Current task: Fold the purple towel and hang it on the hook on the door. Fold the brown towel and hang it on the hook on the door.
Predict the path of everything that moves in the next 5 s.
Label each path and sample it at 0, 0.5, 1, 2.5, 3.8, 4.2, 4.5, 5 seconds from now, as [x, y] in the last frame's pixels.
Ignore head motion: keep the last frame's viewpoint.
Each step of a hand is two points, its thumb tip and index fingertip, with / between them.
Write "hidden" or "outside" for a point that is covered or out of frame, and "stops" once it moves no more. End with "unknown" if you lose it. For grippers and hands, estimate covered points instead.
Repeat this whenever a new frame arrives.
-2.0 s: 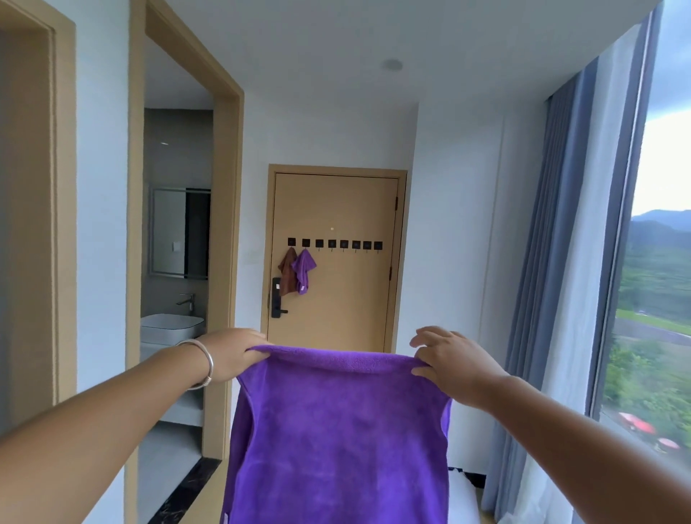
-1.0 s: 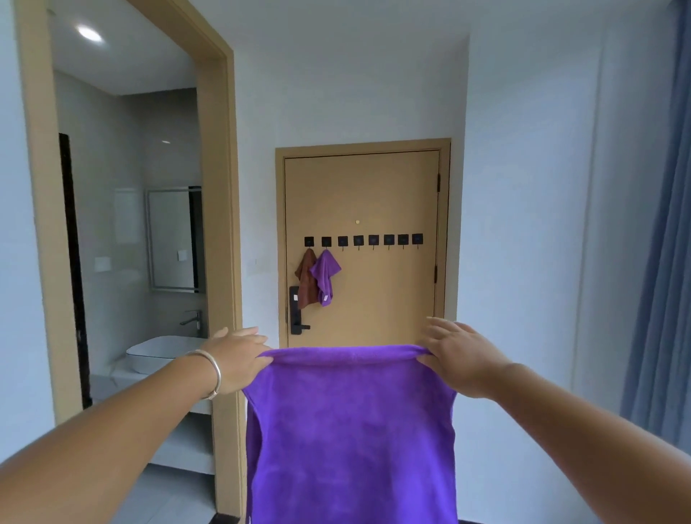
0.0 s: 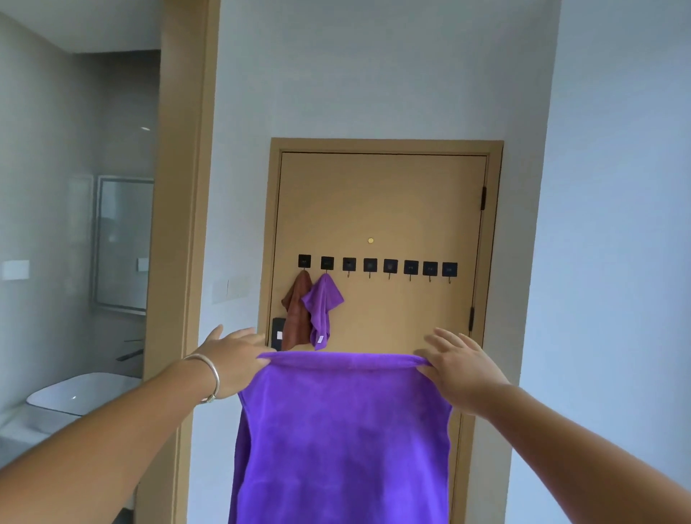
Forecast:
purple towel: [345, 439] [321, 393] [336, 347] [343, 294] [341, 310] [344, 304] stops
left hand: [255, 360]/[275, 350] [263, 347]/[276, 341] [294, 309]/[301, 305] [320, 270]/[332, 262] [339, 299]/[341, 297] [332, 279]/[335, 279] [358, 272]/[359, 260] [411, 283]/[413, 269]
right hand: [417, 361]/[410, 351] [373, 344]/[371, 338] [375, 309]/[373, 305] [366, 271]/[361, 267] [355, 293]/[354, 288] [364, 284]/[362, 281] [380, 279]/[380, 268] [435, 286]/[438, 273]

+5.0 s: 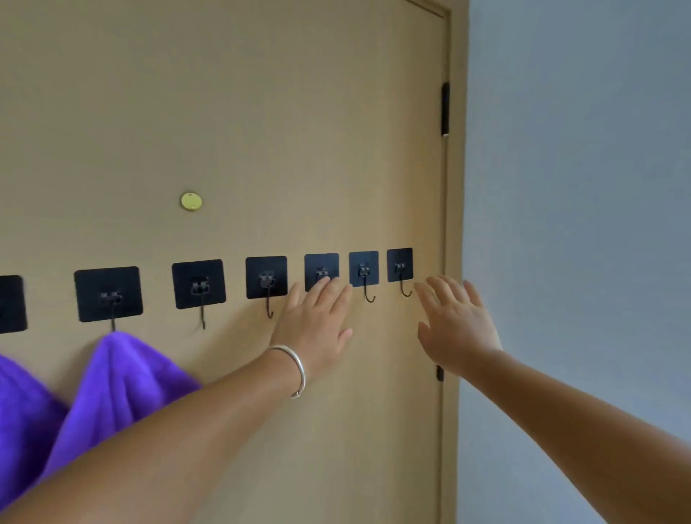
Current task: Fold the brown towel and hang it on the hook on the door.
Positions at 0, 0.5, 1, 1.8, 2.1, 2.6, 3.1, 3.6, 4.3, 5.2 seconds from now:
left hand: [349, 322]/[346, 279] [502, 354]/[501, 301] outside unknown
right hand: [420, 319]/[416, 280] [637, 386]/[643, 329] unknown

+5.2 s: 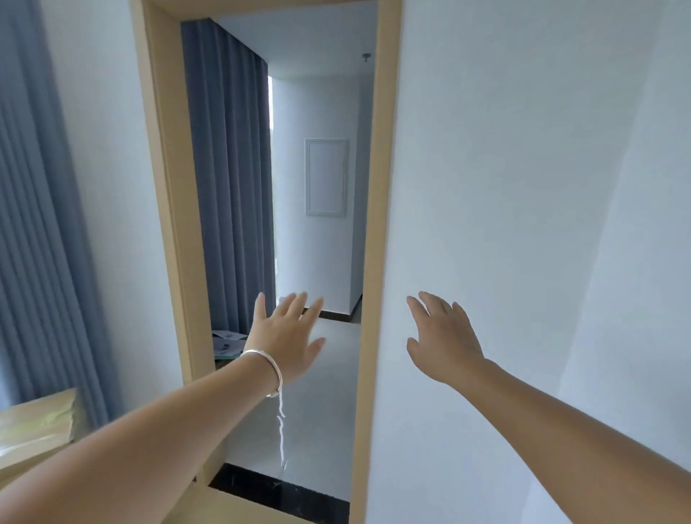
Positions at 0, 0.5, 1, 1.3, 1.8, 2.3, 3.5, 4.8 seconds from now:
left hand: [324, 333]/[320, 293] [205, 313]/[201, 280] outside outside outside outside outside unknown
right hand: [413, 333]/[412, 294] [284, 302]/[276, 276] [97, 310]/[82, 283] outside outside outside outside outside

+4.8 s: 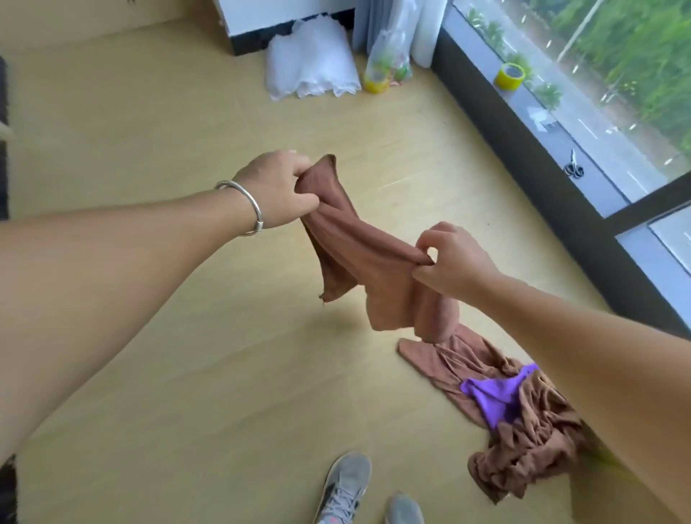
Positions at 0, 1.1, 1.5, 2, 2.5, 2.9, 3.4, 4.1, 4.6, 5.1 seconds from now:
brown towel: [373, 259] outside outside outside outside [182, 485] outside [243, 463] [306, 459] [293, 429]
left hand: [315, 197]/[304, 195] [216, 446]/[215, 437] [147, 403]/[144, 402] [122, 399]/[120, 396] [176, 452]/[175, 448] [141, 371]/[144, 382] outside outside outside [235, 400]/[235, 400]
right hand: [420, 269]/[416, 263] outside/[283, 496] [282, 436]/[300, 430] [290, 424]/[298, 420] [345, 372]/[347, 376] [344, 294]/[337, 299] [281, 173]/[287, 181] [373, 432]/[374, 423] [409, 497]/[407, 495] [342, 348]/[350, 354]

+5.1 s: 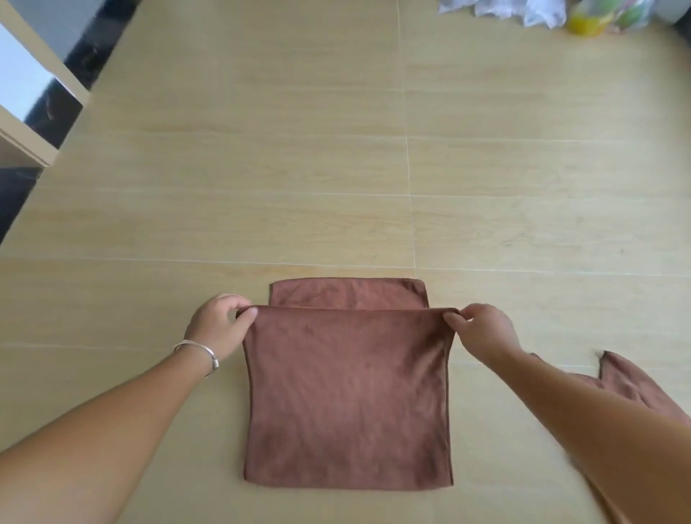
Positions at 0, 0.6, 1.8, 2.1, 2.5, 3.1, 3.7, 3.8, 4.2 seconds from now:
brown towel: [348, 389] [352, 366] [350, 318] [350, 314] [357, 320] [480, 247] hidden hidden hidden
left hand: [252, 313]/[252, 314] [317, 378]/[309, 342] [284, 389]/[289, 364] [264, 384]/[281, 364] [266, 374]/[280, 341] [84, 140]/[197, 101] unknown
right hand: [448, 314]/[456, 330] [381, 368]/[387, 326] [405, 402]/[396, 364] [409, 386]/[400, 363] [446, 373]/[441, 344] outside unknown

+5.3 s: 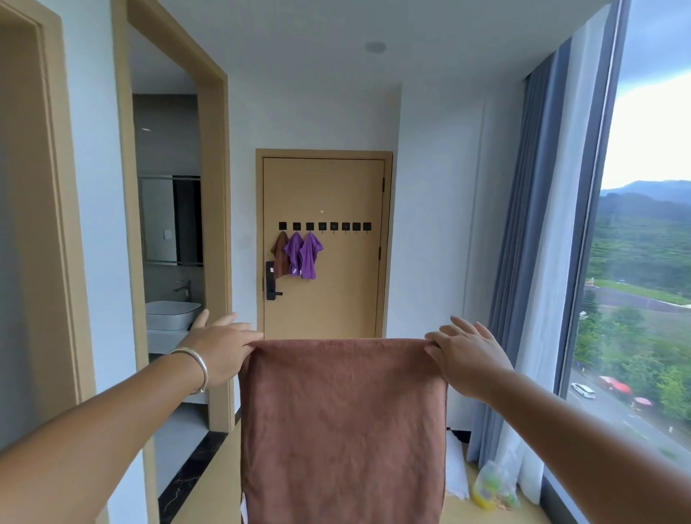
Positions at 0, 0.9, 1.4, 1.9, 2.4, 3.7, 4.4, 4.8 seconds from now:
brown towel: [343, 432] [311, 336] [318, 309] [316, 293] [297, 281] [308, 264] [310, 259] [314, 256]
left hand: [249, 334]/[265, 335] [255, 288]/[263, 292] [272, 274]/[278, 276] [277, 265]/[281, 266] [264, 256]/[270, 256] [284, 246]/[286, 247] [292, 241]/[294, 241] [296, 236]/[298, 238]
right hand: [429, 343]/[422, 332] [366, 295]/[361, 288] [363, 279]/[356, 276] [350, 264]/[347, 265] [328, 257]/[328, 256] [330, 246]/[331, 246] [331, 241]/[334, 243] [334, 237]/[336, 240]

